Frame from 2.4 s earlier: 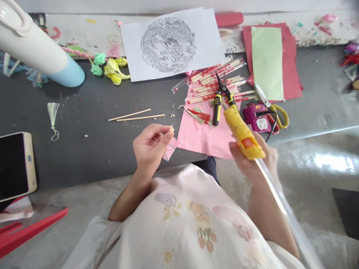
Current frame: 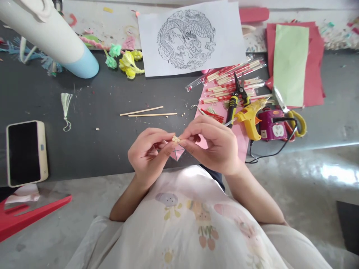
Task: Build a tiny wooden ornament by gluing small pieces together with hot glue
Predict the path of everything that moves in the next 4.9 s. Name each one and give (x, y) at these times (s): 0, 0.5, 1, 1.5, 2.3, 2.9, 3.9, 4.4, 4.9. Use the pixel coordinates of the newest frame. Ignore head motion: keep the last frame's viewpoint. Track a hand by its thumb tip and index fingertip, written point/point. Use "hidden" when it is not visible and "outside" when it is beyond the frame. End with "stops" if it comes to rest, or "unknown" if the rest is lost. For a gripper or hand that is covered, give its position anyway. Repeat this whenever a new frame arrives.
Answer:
tiny wooden ornament cluster: (175, 139) (179, 141) (180, 143) (180, 143) (183, 143) (185, 144) (188, 148) stops
small cut wooden piece: (178, 140) (182, 142) (183, 144) (183, 144) (187, 146) (189, 146) (192, 149) (193, 153) hidden
left hand: (175, 143)/(174, 138) (179, 144)/(177, 139) (179, 146)/(179, 141) (181, 147)/(178, 142) (184, 148)/(184, 145) (185, 148)/(185, 145) (188, 151)/(187, 147) (189, 152)/(190, 149) (188, 150)/(190, 148)
right hand: (180, 141)/(182, 142) (184, 144)/(186, 144) (186, 145)/(187, 146) (184, 145)/(186, 146) (189, 145)/(189, 146) (191, 146)/(192, 147) (192, 150)/(193, 149) (194, 153)/(194, 152) (195, 147)/(195, 147)

